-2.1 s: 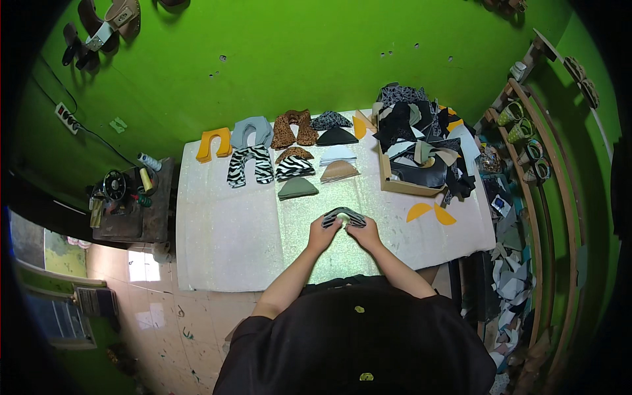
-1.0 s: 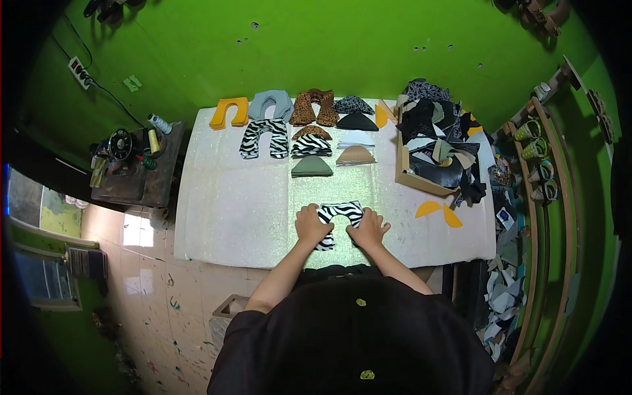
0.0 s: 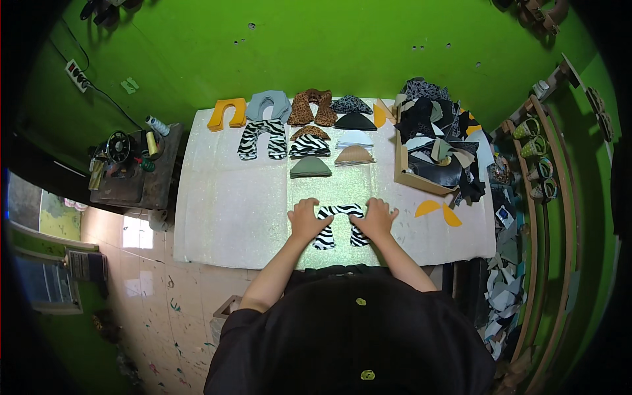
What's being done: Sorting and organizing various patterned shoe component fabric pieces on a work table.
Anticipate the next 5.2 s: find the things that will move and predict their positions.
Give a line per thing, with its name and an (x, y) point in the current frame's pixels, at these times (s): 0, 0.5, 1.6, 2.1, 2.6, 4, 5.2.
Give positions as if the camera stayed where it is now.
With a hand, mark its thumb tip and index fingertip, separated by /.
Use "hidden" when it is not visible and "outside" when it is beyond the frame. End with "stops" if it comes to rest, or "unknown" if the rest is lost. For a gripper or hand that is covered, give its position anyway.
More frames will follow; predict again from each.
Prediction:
stack of zebra-print U-shaped pieces: (341, 209) (339, 209) (348, 212) (295, 169) (267, 126) stops
left hand: (331, 221)/(318, 203) (337, 237)/(312, 213) (336, 231)/(328, 222) (287, 191)/(276, 184) (261, 145)/(250, 137) (260, 138)/(244, 124) (395, 192)/(402, 176)
right hand: (353, 219)/(368, 207) (349, 236)/(368, 224) (352, 234)/(368, 221) (311, 189)/(324, 174) (286, 139)/(286, 134) (315, 165)/(318, 148) (447, 149)/(455, 129)

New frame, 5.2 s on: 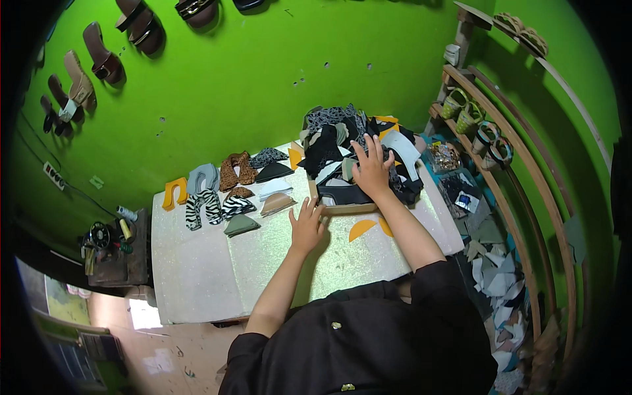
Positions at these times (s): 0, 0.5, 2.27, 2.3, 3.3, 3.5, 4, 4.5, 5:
stack of black half-round pieces: hidden hidden (336, 160) (337, 160) (325, 246) (326, 244) (320, 244) (269, 197) (268, 171)
left hand: (322, 224)/(323, 207) (323, 228)/(324, 209) (324, 176)/(326, 176) (322, 177)/(324, 179) (326, 255)/(320, 240) (321, 250)/(317, 242) (312, 250)/(307, 242) (256, 209)/(245, 199) (254, 180)/(248, 170)
right hand: (358, 165)/(356, 143) (386, 142)/(386, 137) (345, 149)/(341, 150) (350, 150)/(346, 148) (332, 255)/(329, 244) (338, 249)/(335, 240) (337, 248)/(336, 242) (290, 204)/(294, 194) (284, 176)/(287, 166)

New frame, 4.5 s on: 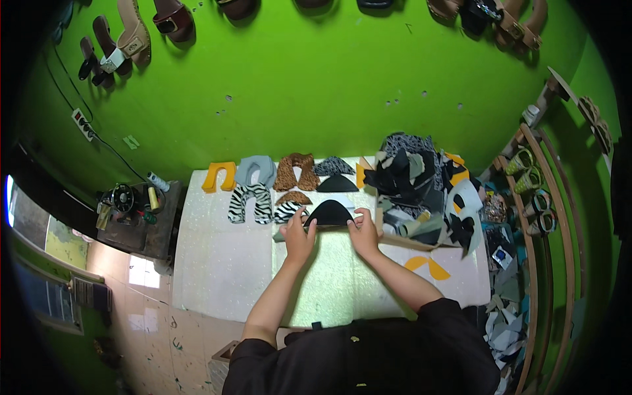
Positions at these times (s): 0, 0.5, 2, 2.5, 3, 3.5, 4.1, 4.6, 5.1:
stack of black half-round pieces: (330, 213) (327, 180) (336, 184) stops
grey-black patterned U-shaped piece: (475, 227) (475, 227) (475, 227) (475, 227) (432, 239) (412, 236) (391, 250) (370, 270) (363, 271)
small black fabric piece: hidden hidden hidden hidden (445, 267) (439, 262) (415, 270) (453, 242) hidden
left hand: (314, 223)/(304, 210) (313, 188)/(309, 176) (357, 255)/(359, 243) (386, 257)/(390, 243) (389, 227)/(390, 223) (388, 244)/(389, 239) (355, 252)/(357, 244) (349, 271)/(351, 266) (343, 270)/(339, 254)
right hand: (349, 225)/(355, 216) (345, 191)/(350, 182) (401, 242)/(401, 238) (471, 246)/(477, 239) (407, 257)/(402, 244) (409, 268)/(422, 252) (422, 271)/(423, 264) (455, 243)/(458, 234) (374, 290)/(373, 273)

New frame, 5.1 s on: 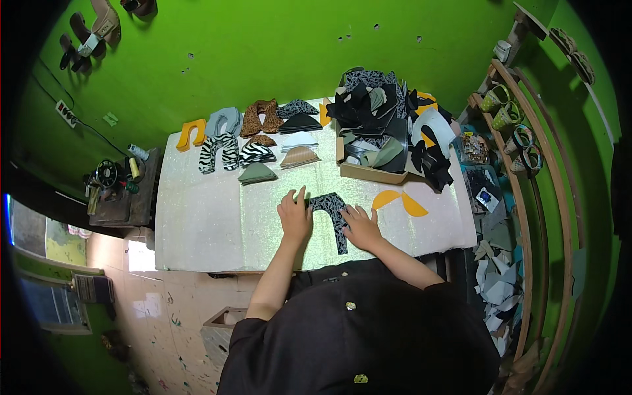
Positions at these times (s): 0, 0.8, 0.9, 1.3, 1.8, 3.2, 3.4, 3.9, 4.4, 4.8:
grey-black patterned U-shaped piece: (433, 121) (426, 119) (430, 119) (444, 115) (362, 139) (316, 204) (315, 204) (314, 204) (318, 203) (322, 201)
left hand: (311, 208)/(305, 190) (345, 230)/(339, 206) (346, 231)/(339, 207) unknown
right hand: (346, 229)/(344, 211) (424, 133)/(432, 109) (426, 131)/(432, 112) (452, 117)/(458, 113) (390, 156)/(383, 148) (336, 204)/(336, 194) (335, 204)/(336, 196) (335, 205)/(336, 195) (330, 215)/(333, 195) (332, 210)/(331, 198)

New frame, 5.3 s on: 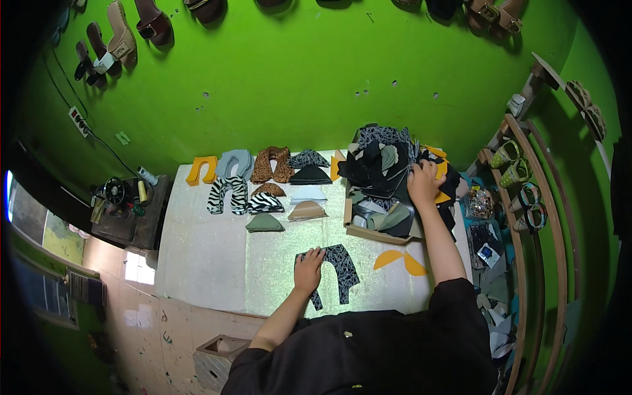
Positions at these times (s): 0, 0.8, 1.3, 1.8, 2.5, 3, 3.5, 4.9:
grey-black patterned U-shaped piece: hidden (403, 150) (422, 107) (413, 139) (356, 191) (323, 250) stops
grey-black patterned U-shaped piece: hidden hidden (407, 145) (405, 169) stops
left hand: (321, 263)/(324, 251) (324, 259)/(328, 250) (316, 247)/(321, 238) (324, 241)/(327, 232) (324, 228)/(287, 190) (319, 266)/(299, 242) (319, 270)/(307, 247) (298, 281)/(296, 275)
right hand: (412, 178)/(414, 168) (405, 165)/(407, 163) (435, 114)/(435, 115) (427, 132)/(424, 132) (387, 170)/(384, 170) (340, 261)/(350, 233) (344, 267)/(355, 243) (340, 274)/(360, 260)

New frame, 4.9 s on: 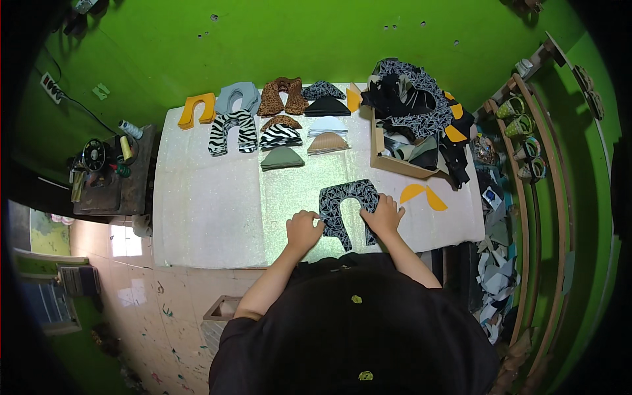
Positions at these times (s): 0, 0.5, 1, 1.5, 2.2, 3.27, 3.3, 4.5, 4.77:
grey-black patterned U-shaped piece: (436, 102) (436, 102) (426, 97) (344, 149) (348, 189) stops
left hand: (321, 224)/(316, 217) (343, 213)/(345, 194) (341, 202)/(336, 183) (327, 178)/(324, 178) (325, 209)/(311, 196) (340, 205)/(333, 186) (340, 205)/(333, 187) (338, 189)/(334, 173) (343, 179)/(342, 164)
right hand: (363, 213)/(381, 197) (377, 173)/(384, 157) (434, 102)/(438, 97) (368, 153)/(369, 139) (363, 194)/(371, 171) (419, 126)/(427, 121) (420, 128)/(428, 122) (433, 129)/(441, 125) (437, 132)/(452, 124)

